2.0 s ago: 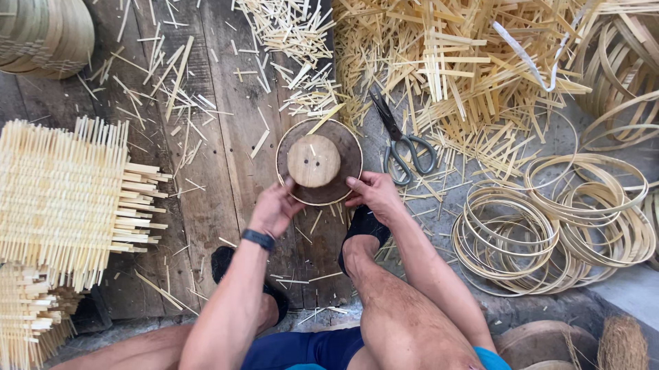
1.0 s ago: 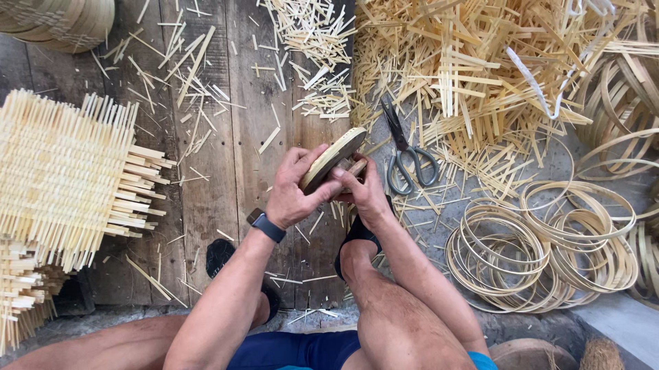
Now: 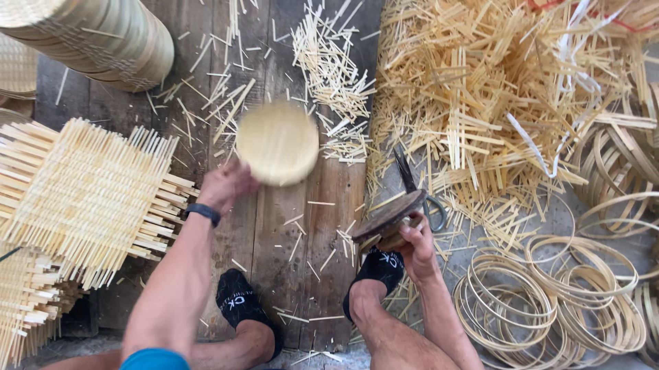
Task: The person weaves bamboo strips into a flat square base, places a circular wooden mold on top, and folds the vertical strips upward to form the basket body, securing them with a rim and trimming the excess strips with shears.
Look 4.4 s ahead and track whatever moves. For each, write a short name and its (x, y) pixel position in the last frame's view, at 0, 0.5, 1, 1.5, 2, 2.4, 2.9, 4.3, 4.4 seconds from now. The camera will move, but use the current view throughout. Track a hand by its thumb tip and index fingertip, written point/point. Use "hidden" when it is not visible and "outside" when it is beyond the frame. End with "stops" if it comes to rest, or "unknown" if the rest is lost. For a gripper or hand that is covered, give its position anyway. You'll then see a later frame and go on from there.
round wooden mold with knob: (390, 218) (342, 199) (331, 187) (332, 189) hidden hidden hidden hidden hidden
round woven bamboo tray: (277, 143) hidden hidden hidden hidden hidden hidden outside outside
woven bamboo mat: (91, 200) (91, 200) (78, 193) (72, 194) (294, 187) (331, 191) (333, 189) (347, 166) (347, 166)
thin bamboo rim hoop: hidden hidden hidden hidden hidden hidden hidden (522, 192) (476, 155)
left hand: (247, 164)/(251, 167) (312, 196)/(310, 186) (155, 207)/(162, 179) (154, 192)/(143, 181) (310, 249)/(326, 235) (299, 200)/(268, 171) (290, 189)/(280, 176) (429, 226)/(435, 182) (432, 229)/(449, 198)
right hand: (405, 228)/(404, 212) (383, 202)/(357, 198) (354, 213)/(352, 223) (356, 217)/(353, 227) (401, 209)/(377, 207) (368, 206)/(371, 196) (368, 206)/(372, 197) (499, 262)/(505, 259) (451, 258)/(461, 252)

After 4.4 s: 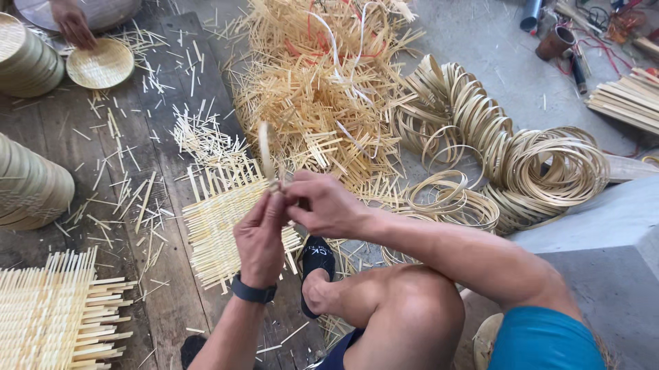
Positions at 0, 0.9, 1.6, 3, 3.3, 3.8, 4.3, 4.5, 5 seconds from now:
thin bamboo rim hoop: (268, 156) (289, 263) (246, 224) (250, 231) (253, 233) (260, 225) (260, 230) (260, 235) (250, 238)
left hand: (276, 204)/(281, 189) (209, 195)/(227, 237) (171, 202)/(189, 203) (220, 244)/(215, 239) (222, 245)/(216, 241) (226, 238)/(223, 236) (228, 242)/(222, 241) (234, 229)/(233, 225) (237, 218)/(236, 218)
right hand: (287, 208)/(290, 203) (243, 227)/(246, 222) (284, 163)/(279, 184) (279, 215)/(280, 207) (284, 218)/(288, 212) (287, 214)/(290, 209) (288, 215)/(292, 210) (263, 267)/(247, 225) (246, 284)/(231, 256)

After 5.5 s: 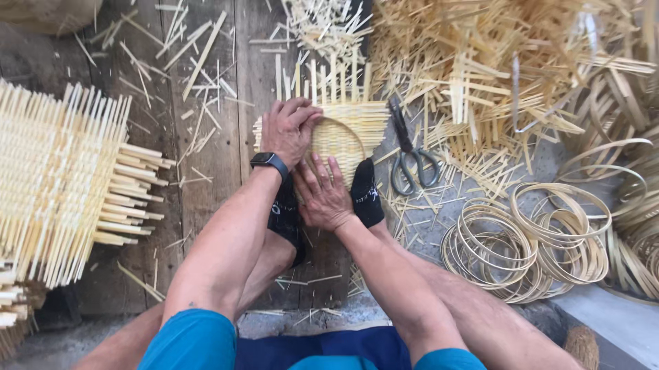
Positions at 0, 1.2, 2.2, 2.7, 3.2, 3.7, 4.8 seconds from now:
round wooden mold with knob: hidden hidden (320, 174) (319, 160) (316, 160) (315, 160) (326, 166)
woven bamboo mat: (327, 142) (323, 156) (320, 181) (321, 163) (314, 165) (317, 165) (328, 169)
large metal shears: (407, 149) (407, 149) (400, 152) (403, 175) (371, 180) (365, 175) (385, 157)
left hand: (320, 117)/(317, 112) (318, 106)/(313, 113) (323, 196)/(308, 146) (342, 176)/(325, 130) (341, 178)/(307, 133) (340, 181)/(311, 140) (323, 204)/(337, 153)
right hand: (299, 202)/(292, 166) (343, 107)/(340, 120) (400, 184)/(417, 166) (387, 198)/(397, 196) (358, 202)/(366, 210) (368, 193)/(389, 183) (390, 166)/(401, 158)

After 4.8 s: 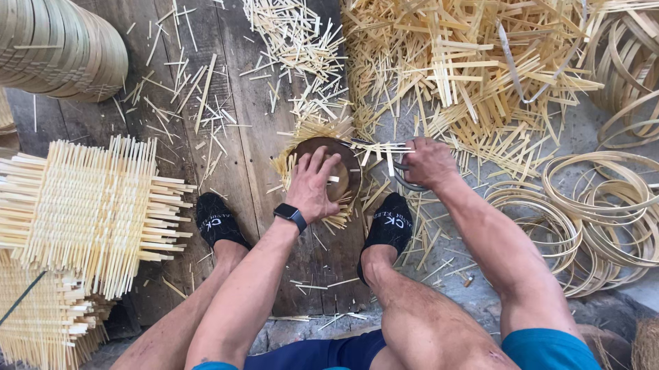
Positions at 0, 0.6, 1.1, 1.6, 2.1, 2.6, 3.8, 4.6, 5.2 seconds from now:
round wooden mold with knob: (329, 170) (335, 176) (335, 175) (334, 181) (326, 177) (320, 178) (315, 171) (317, 180) (313, 176)
woven bamboo mat: (322, 170) (329, 174) (327, 173) (326, 174) (322, 174) (318, 175) (312, 172) stops
large metal shears: (396, 154) (395, 151) (388, 155) (394, 156) (387, 157) (383, 158) (371, 149) (368, 158) (382, 157)
left hand: (333, 206)/(336, 156) (325, 219)/(349, 172) (356, 201)/(321, 160) (334, 209)/(339, 169) (344, 196)/(327, 164) (335, 206)/(336, 176) (335, 179)/(287, 148) (330, 200)/(309, 145) (326, 201)/(308, 150)
right hand: (403, 163)/(414, 153) (401, 157)/(413, 148) (398, 169)/(406, 153) (405, 165)/(420, 153) (398, 164)/(415, 154) (394, 163)/(407, 153) (382, 157)/(397, 149) (379, 158)/(388, 162) (396, 167)/(405, 157)

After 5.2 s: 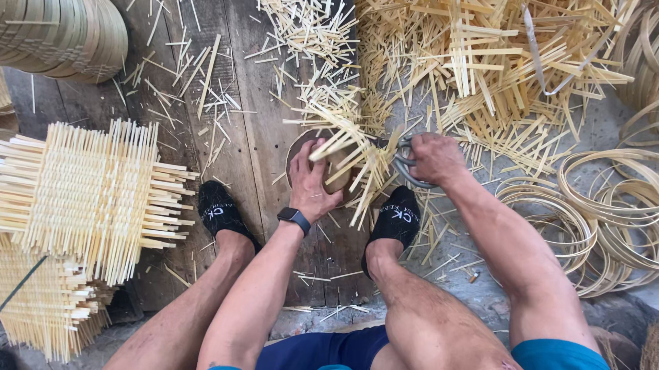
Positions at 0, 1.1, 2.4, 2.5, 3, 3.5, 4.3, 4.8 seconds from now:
round wooden mold with knob: (325, 166) (333, 168) (346, 172) (344, 172) (344, 175) (335, 179) (354, 177) (364, 208)
woven bamboo mat: (325, 166) (333, 173) (346, 172) (345, 172) (343, 177) (335, 180) (343, 168) (280, 169)
large metal shears: (396, 147) (440, 144) (448, 145) stops
left hand: (338, 191)/(321, 139) outside (324, 122)/(322, 117) (303, 141)/(300, 143) (310, 156)/(305, 153) (315, 197)/(316, 192) (333, 188)/(329, 164) (225, 150)/(248, 153)
right hand: (411, 158)/(421, 148) (439, 169)/(466, 148) (375, 169)/(376, 172) (372, 176)/(374, 181) (377, 175)/(373, 181) (368, 185)/(365, 198) (348, 189)/(372, 156) (398, 198)/(372, 187)

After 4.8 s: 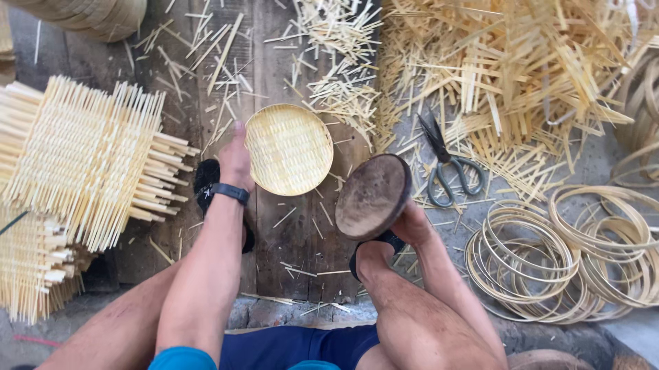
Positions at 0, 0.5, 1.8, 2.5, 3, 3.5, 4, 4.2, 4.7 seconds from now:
round wooden mold with knob: (373, 197) (368, 201) (322, 162) (340, 181) hidden hidden hidden hidden hidden
woven bamboo mat: (289, 150) (299, 173) hidden hidden hidden hidden hidden hidden hidden
woven bamboo mat: (88, 159) (88, 159) (77, 154) (260, 141) (327, 160) (327, 155) (333, 151) (333, 147) (335, 145)
left hand: (236, 122)/(257, 130) (265, 160)/(266, 161) (159, 176)/(165, 159) (288, 197)/(301, 184) (287, 163)/(253, 133) (286, 156)/(249, 115) (318, 197)/(343, 158) (324, 199)/(344, 156) (321, 197)/(340, 152)
right hand: (401, 197)/(375, 184) (394, 203)/(380, 190) (365, 192)/(362, 189) (404, 172)/(375, 175) (380, 167)/(380, 165) (384, 165)/(384, 163) (389, 162)/(389, 158) (431, 163)/(429, 158) (527, 253)/(532, 252)

